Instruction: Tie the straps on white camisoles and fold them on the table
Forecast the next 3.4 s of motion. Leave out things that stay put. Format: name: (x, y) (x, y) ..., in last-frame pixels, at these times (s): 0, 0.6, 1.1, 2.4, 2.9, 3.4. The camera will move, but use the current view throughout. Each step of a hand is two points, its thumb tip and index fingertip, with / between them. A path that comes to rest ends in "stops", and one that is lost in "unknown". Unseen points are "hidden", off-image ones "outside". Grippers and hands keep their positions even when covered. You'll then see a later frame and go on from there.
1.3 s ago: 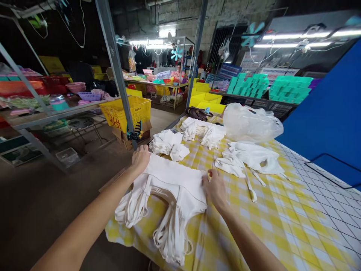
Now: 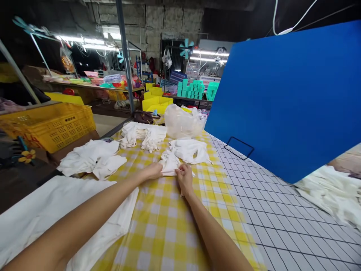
white camisole: (170, 164) outside (170, 265) (220, 267) outside outside
left hand: (162, 174)/(160, 174) (164, 237)/(170, 232) unknown
right hand: (177, 169)/(178, 172) outside outside outside unknown

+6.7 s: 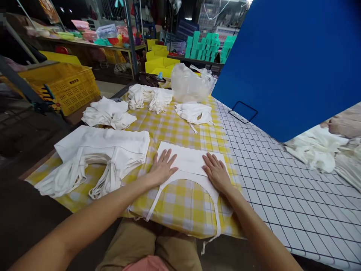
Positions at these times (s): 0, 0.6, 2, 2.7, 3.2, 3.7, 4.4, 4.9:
white camisole: (190, 163) (190, 163) (188, 169) (185, 170) (184, 167) (186, 166) (185, 163) (185, 162)
left hand: (175, 166)/(175, 154) (182, 179)/(184, 164) unknown
right hand: (205, 165)/(203, 155) (215, 184)/(213, 172) (225, 253)/(220, 262) (286, 256)/(280, 236) (295, 196)/(287, 202) (243, 187)/(240, 194) (214, 184)/(212, 187) (212, 173)/(212, 176)

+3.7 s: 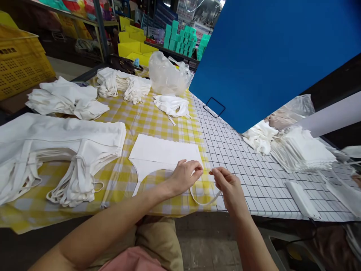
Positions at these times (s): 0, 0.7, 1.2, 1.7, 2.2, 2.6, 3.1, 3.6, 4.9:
white camisole: (165, 155) (164, 154) (164, 153) (164, 154) (163, 153) (164, 154) (165, 156) (165, 160) (150, 163)
left hand: (201, 171)/(202, 174) (181, 168)/(182, 171) (183, 162)/(182, 164) (183, 162)/(184, 161) (183, 161)/(183, 162) (183, 160)/(183, 162) (176, 168)/(181, 169) (135, 180)/(148, 174) (130, 203)/(144, 191)
right hand: (213, 169)/(210, 176) (190, 170)/(188, 174) (189, 162)/(188, 164) (186, 159)/(185, 162) (185, 158)/(182, 161) (187, 159)/(186, 164) (199, 195)/(199, 189) (143, 231)/(142, 222) (167, 176)/(168, 174)

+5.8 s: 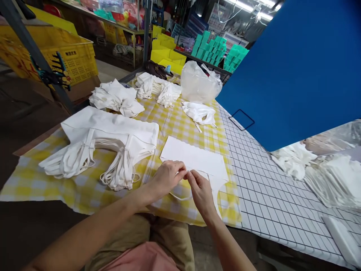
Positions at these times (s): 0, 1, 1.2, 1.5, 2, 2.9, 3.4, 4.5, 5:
white camisole: (195, 161) (195, 160) (196, 160) (196, 159) (197, 159) (196, 160) (197, 162) (197, 160) (225, 140)
left hand: (186, 171)/(186, 176) (181, 161)/(182, 164) (182, 159)/(182, 161) (182, 159)/(182, 160) (182, 159)/(181, 160) (181, 160)/(181, 162) (172, 163)/(181, 165) (173, 139)/(171, 137) (181, 118)/(179, 118)
right hand: (188, 172)/(187, 184) (189, 163)/(187, 164) (189, 162)/(186, 164) (189, 160)/(185, 162) (189, 159)/(184, 162) (184, 157)/(183, 160) (170, 216)/(169, 203) (223, 160)/(225, 162) (259, 158)/(257, 155)

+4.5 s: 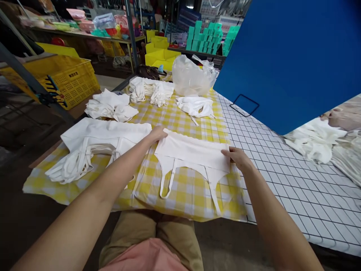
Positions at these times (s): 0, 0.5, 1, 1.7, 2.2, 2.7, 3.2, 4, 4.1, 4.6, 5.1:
white camisole: (193, 154) (209, 128) (186, 183) (184, 181) (184, 181) (184, 181) (184, 181) (185, 182) (185, 181) (187, 181) (189, 180)
left hand: (166, 137)/(166, 135) (161, 114)/(160, 114) (142, 187)/(153, 188) (142, 187)/(153, 185) (141, 188)/(153, 185) (176, 184)/(186, 173) (182, 190)/(189, 169) (141, 192)/(147, 190) (142, 191)/(146, 192) unknown
right hand: (222, 152)/(225, 153) (251, 143)/(251, 141) (233, 208)/(227, 207) (207, 197)/(206, 178) (234, 179)/(244, 168) (191, 181)/(187, 178) (197, 186)/(190, 190) (231, 210)/(222, 203) (231, 210)/(223, 204) (235, 205)/(226, 201) (241, 196)/(234, 192)

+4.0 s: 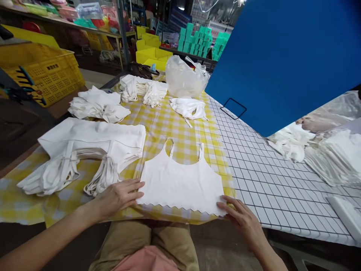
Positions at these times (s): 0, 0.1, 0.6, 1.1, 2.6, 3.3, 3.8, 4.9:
white camisole: (182, 185) (182, 185) (182, 184) (185, 184) (190, 156) (200, 134) (85, 139) (99, 140)
right hand: (225, 210)/(216, 204) (225, 210)/(217, 205) (228, 205)/(220, 201) (234, 197)/(228, 193) (223, 151)/(223, 153) (263, 125)/(264, 129) unknown

